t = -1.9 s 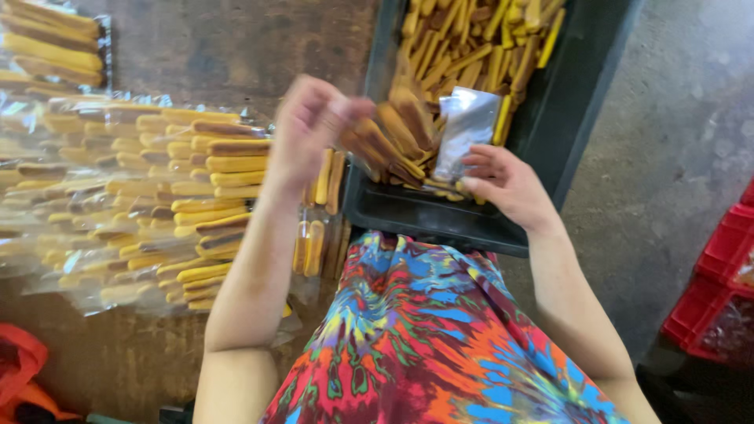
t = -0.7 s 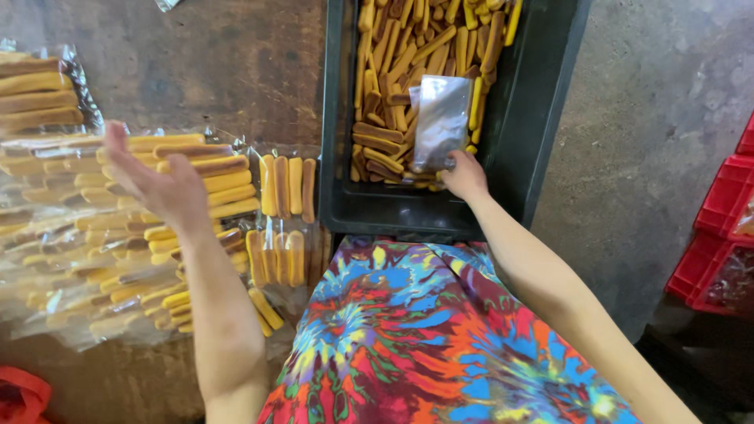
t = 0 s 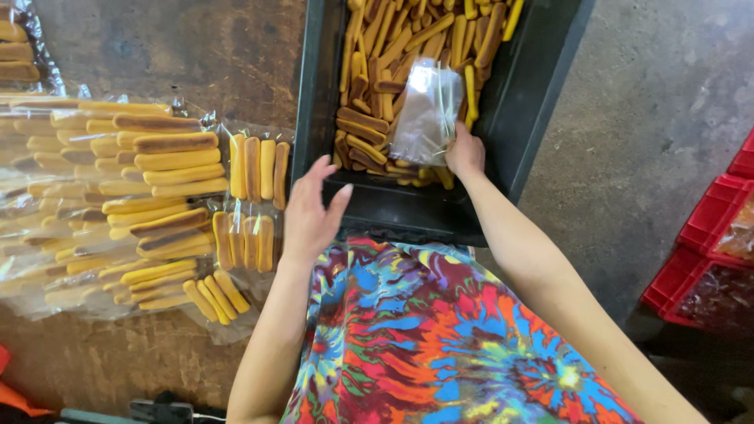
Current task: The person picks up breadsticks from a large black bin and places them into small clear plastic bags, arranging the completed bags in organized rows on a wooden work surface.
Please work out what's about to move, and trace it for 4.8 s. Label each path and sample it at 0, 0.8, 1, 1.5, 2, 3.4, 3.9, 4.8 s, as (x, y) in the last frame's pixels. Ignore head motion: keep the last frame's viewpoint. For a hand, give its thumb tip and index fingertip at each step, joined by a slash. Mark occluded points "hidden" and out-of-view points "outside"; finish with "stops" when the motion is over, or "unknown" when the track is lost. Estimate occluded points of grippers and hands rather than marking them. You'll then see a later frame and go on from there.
clear plastic bag: (426, 115) (450, 217) (448, 216) (386, 150) (289, 180) (301, 195) (353, 154) (428, 194)
bunch of breadsticks: hidden hidden hidden hidden hidden (360, 79) (415, 163) (444, 214)
left hand: (346, 191)/(318, 157) (417, 202)/(415, 196) (422, 204)/(412, 206) (368, 193)/(363, 192) (254, 205)/(264, 184) (275, 222)/(278, 196) (326, 163)/(331, 133) (413, 198)/(447, 159)
right hand: (446, 142)/(452, 135) (485, 217)/(488, 213) (491, 197)/(500, 184) (419, 181)/(436, 179) (396, 86)/(396, 56) (345, 93)/(357, 75) (399, 187)/(398, 154) (436, 234)/(431, 174)

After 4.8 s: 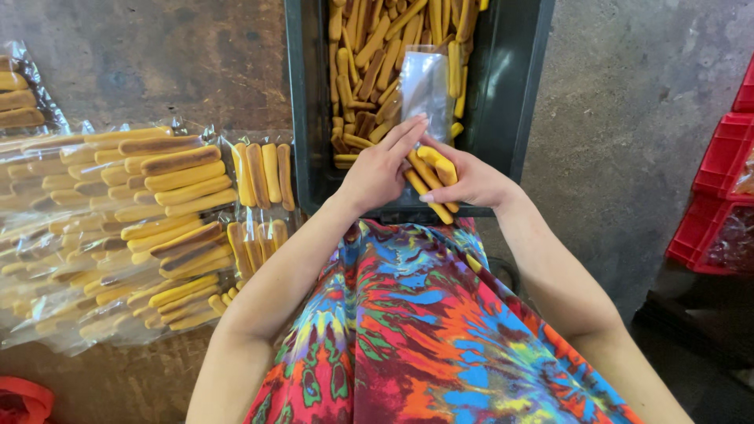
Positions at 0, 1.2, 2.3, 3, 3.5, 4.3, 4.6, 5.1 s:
clear plastic bag: (412, 159) (421, 156) (420, 124) (127, 56) (25, 62) stops
bunch of breadsticks: (434, 179) (417, 148) (412, 145) (142, 56) (32, 62) stops
clear plastic bag: hidden hidden hidden hidden hidden (417, 89) (411, 95) (398, 141)
left hand: (400, 167)/(425, 121) (415, 183)/(425, 137) (401, 146)/(387, 142) (75, 58)/(73, 62) (5, 103)/outside (304, 157)/(288, 134) (337, 158)/(330, 138) (382, 166)/(376, 125)
right hand: (426, 197)/(414, 141) (434, 166)/(420, 166) (420, 175)/(408, 165) (393, 179)/(390, 146) (414, 176)/(416, 155) (419, 137)/(423, 131) (418, 133)/(427, 105) (403, 154)/(402, 138)

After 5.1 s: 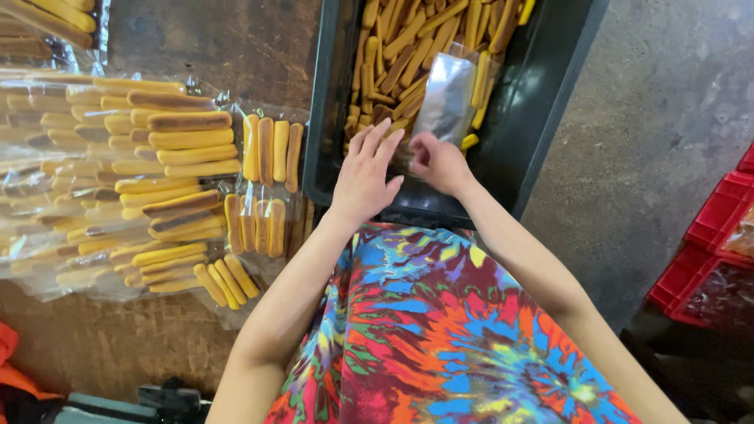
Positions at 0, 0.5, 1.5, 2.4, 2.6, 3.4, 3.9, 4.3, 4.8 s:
clear plastic bag: (412, 151) (434, 190) (295, 133) (274, 151) (283, 135) (445, 138) (452, 178) (437, 112) (440, 110)
bunch of breadsticks: hidden hidden (365, 135) (365, 151) (377, 159) (437, 132) (446, 186) (429, 136) (432, 135)
left hand: (399, 178)/(401, 137) (428, 195)/(422, 190) (254, 150)/(257, 115) (233, 182)/(232, 146) (252, 165)/(251, 127) (426, 174)/(450, 121) (431, 184)/(421, 105) (433, 165)/(429, 133) (436, 177)/(421, 122)
right hand: (416, 165)/(418, 149) (456, 165)/(462, 156) (368, 156)/(383, 124) (365, 166)/(375, 148) (378, 176)/(367, 158) (461, 188)/(484, 139) (502, 143)/(518, 153) (451, 168)/(427, 133) (453, 174)/(447, 142)

